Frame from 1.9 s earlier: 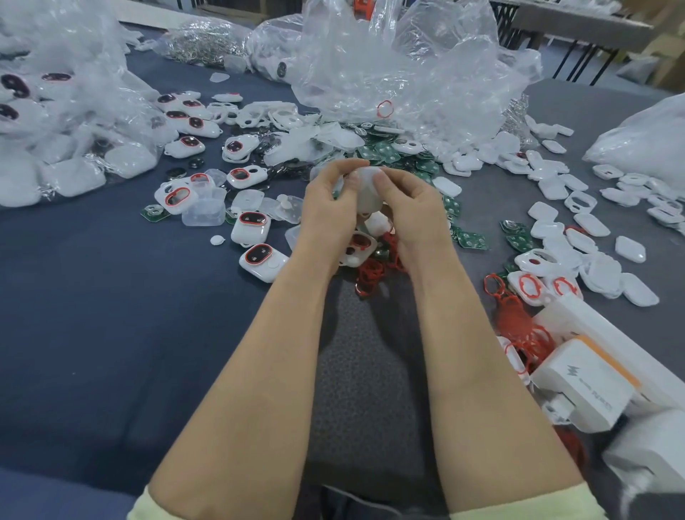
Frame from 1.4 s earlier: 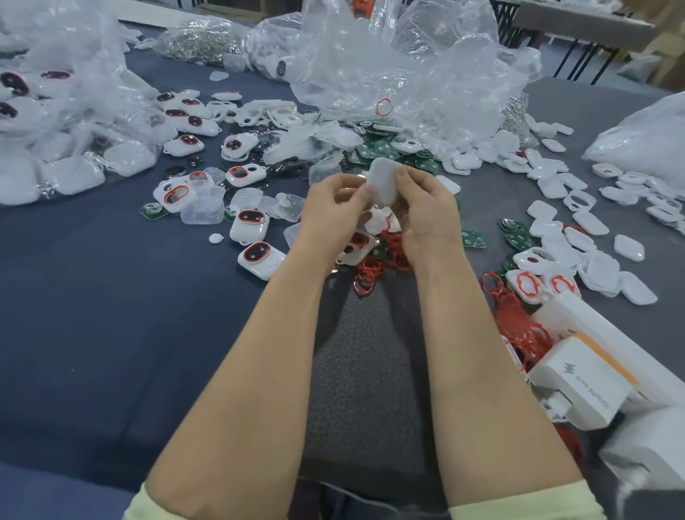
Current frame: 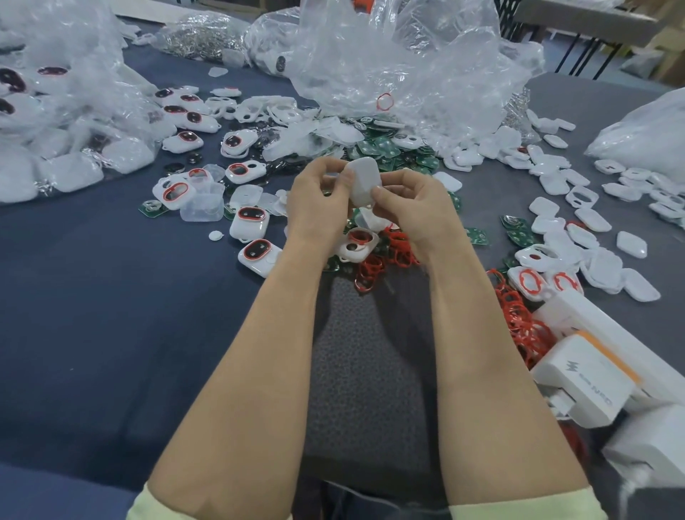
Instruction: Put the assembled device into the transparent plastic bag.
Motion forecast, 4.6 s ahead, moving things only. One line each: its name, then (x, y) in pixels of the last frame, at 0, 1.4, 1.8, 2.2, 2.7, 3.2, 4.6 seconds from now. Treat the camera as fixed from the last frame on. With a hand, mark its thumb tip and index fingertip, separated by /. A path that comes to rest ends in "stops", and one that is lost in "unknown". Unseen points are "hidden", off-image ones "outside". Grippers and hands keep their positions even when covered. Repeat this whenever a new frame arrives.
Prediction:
assembled white device with red-rimmed black face: (363, 180) (363, 172) (357, 170) (368, 165) (359, 173) (369, 169) (157, 74)
left hand: (350, 168)/(353, 168) (358, 169)/(352, 162) (350, 170)/(349, 166) (358, 172)/(365, 156) (348, 169)/(348, 164) (361, 172)/(364, 166) (133, 66)/(124, 62)
right hand: (371, 193)/(368, 184) (372, 174)/(372, 171) (368, 168)/(367, 170) (373, 168)/(370, 166) (376, 168)/(361, 169) (375, 169)/(368, 169) (159, 77)/(177, 79)

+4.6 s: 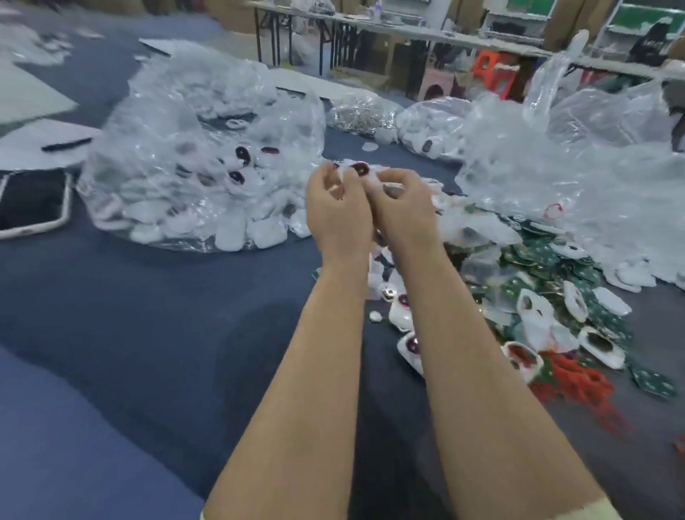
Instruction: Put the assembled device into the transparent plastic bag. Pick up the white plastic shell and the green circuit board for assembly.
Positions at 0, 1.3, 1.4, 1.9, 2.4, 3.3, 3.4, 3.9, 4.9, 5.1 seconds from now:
assembled white device with red-rimmed black face: (359, 173) (237, 150) stops
white plastic front shell: hidden (439, 189) (452, 195) (558, 279) (495, 273) (505, 273) (515, 268) (528, 300) (507, 272) (513, 275)
red oval plastic ring: hidden hidden hidden hidden hidden (575, 302) (563, 290) (546, 288) (520, 291) (518, 289)
left hand: (352, 173)/(340, 164) (390, 199)/(393, 193) (411, 192)/(421, 203) (566, 273)/(556, 289) (485, 262)/(497, 270) (496, 265)/(503, 273) (497, 267)/(501, 269) (519, 278)/(523, 286) (501, 269)/(506, 270) (496, 277)/(507, 271)
right hand: (368, 182)/(378, 182) (438, 184)/(435, 193) (454, 192)/(458, 189) (552, 285)/(561, 277) (557, 339)/(554, 332) (594, 299)/(581, 299) (579, 293)/(568, 293) (548, 281)/(547, 285) (533, 286)/(536, 285) (533, 286)/(527, 277)

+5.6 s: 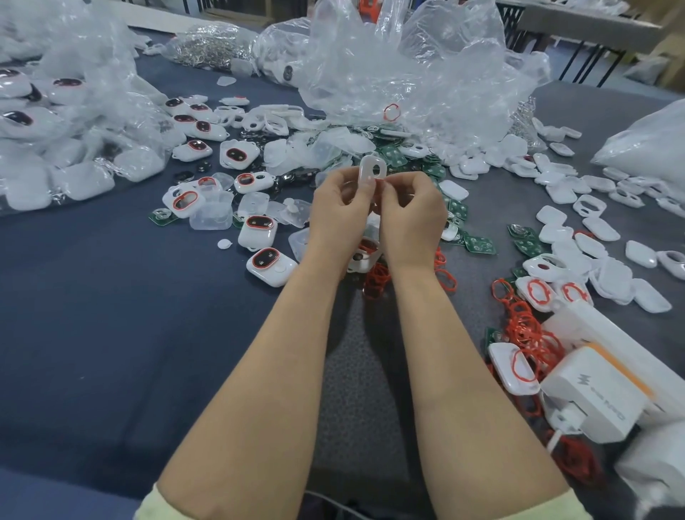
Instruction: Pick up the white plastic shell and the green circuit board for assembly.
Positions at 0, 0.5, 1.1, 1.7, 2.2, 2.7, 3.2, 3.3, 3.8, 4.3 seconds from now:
left hand: (367, 180)/(370, 176) (373, 191)/(370, 176) (366, 187)/(368, 172) (362, 186)/(361, 177) (355, 190)/(366, 180) (361, 183)/(367, 178) (360, 187)/(365, 186) (359, 189)/(362, 187) (360, 188)/(366, 184) (372, 194)/(371, 187)

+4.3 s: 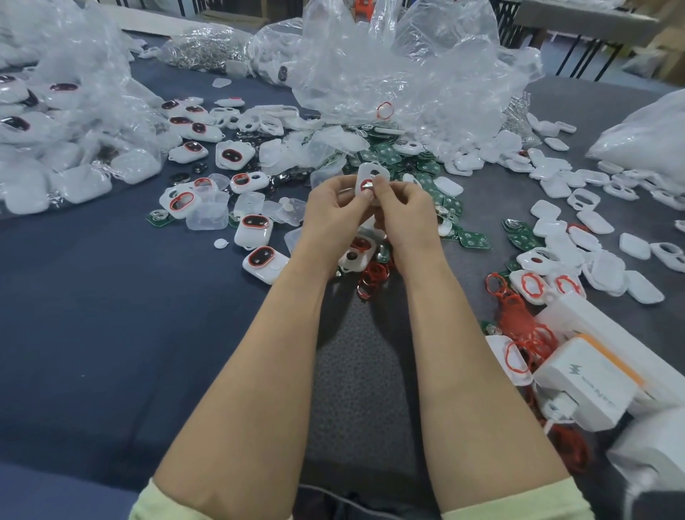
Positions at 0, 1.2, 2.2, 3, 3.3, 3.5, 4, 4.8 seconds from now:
white plastic front shell: (372, 180) hidden (294, 164) (354, 175) (360, 174) (358, 175) (359, 178) (383, 170)
red oval plastic ring: (368, 187) (278, 186) (303, 172) hidden hidden hidden hidden hidden
black oval face plate: hidden hidden (339, 184) (366, 182) (371, 182) (368, 184) (360, 190) (366, 181)
left hand: (367, 192)/(366, 186) (252, 161)/(268, 179) (294, 174)/(291, 177) (361, 184)/(363, 186) (354, 173)/(361, 189) (350, 172)/(370, 187) (359, 195)/(368, 192) (362, 193)/(371, 170)
right hand: (375, 175)/(373, 191) (315, 225)/(303, 208) (336, 184)/(340, 176) (378, 180)/(380, 183) (385, 177)/(386, 178) (381, 179)/(382, 175) (370, 184)/(371, 180) (378, 181)/(364, 189)

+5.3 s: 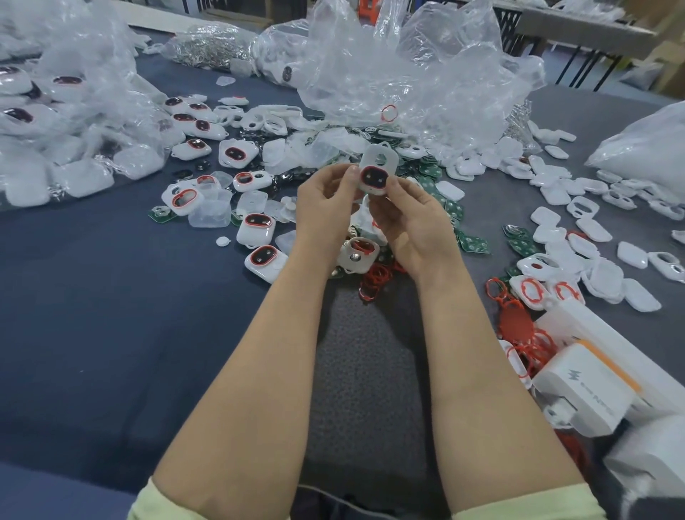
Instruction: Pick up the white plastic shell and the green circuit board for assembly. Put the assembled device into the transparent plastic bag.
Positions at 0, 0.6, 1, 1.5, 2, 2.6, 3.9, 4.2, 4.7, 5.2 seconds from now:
white plastic front shell: (377, 169) (383, 167) (370, 170) (379, 168) (379, 168) (382, 164) (292, 175) (294, 176) (344, 181) (347, 180)
black oval face plate: (374, 177) (377, 174) (364, 178) (371, 178) (371, 177) (372, 174) (288, 170) (290, 170) (341, 173) (345, 173)
left hand: (353, 170)/(360, 170) (344, 174)/(354, 179) (338, 158)/(359, 174) (345, 173)/(357, 177) (348, 175)/(362, 176) (355, 180)/(364, 170) (280, 174)/(282, 172) (283, 172)/(282, 177) (339, 178)/(332, 172) (346, 184)/(343, 176)
right hand: (383, 180)/(378, 178) (386, 179)/(387, 171) (373, 186)/(375, 173) (380, 182)/(383, 171) (381, 184)/(383, 173) (381, 179)/(383, 171) (333, 224)/(327, 219) (332, 232)/(323, 223) (365, 189)/(370, 184) (368, 189)/(363, 183)

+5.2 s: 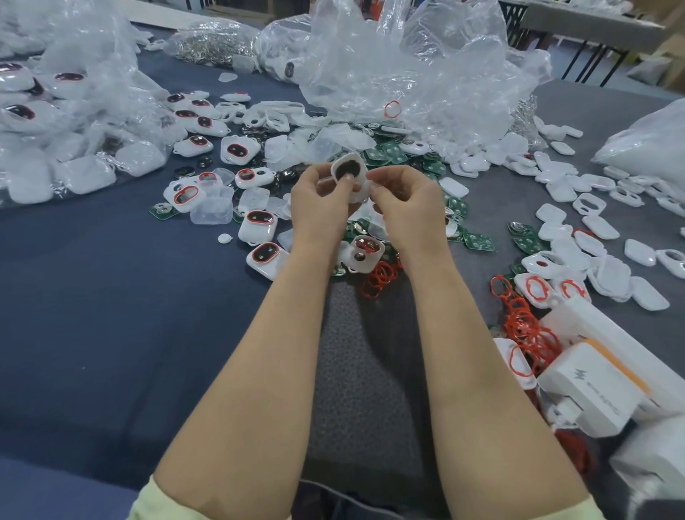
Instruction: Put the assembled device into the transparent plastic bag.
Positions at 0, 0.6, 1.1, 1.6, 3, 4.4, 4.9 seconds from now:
white plastic front shell: (350, 176) (366, 176) (371, 176) (366, 177) (372, 176) (373, 170) (381, 186)
black oval face plate: (348, 169) (362, 171) (367, 170) (362, 171) (370, 172) hidden (386, 178)
left hand: (349, 180)/(345, 172) (366, 193)/(373, 177) (369, 194)/(370, 175) (367, 195)/(371, 173) (371, 194)/(378, 177) (352, 181)/(357, 178) (372, 199)/(381, 196)
right hand: (371, 185)/(366, 179) (371, 180)/(379, 177) (375, 184)/(383, 179) (382, 181)/(378, 178) (378, 176)/(383, 182) (374, 175)/(382, 163) (385, 183)/(391, 168)

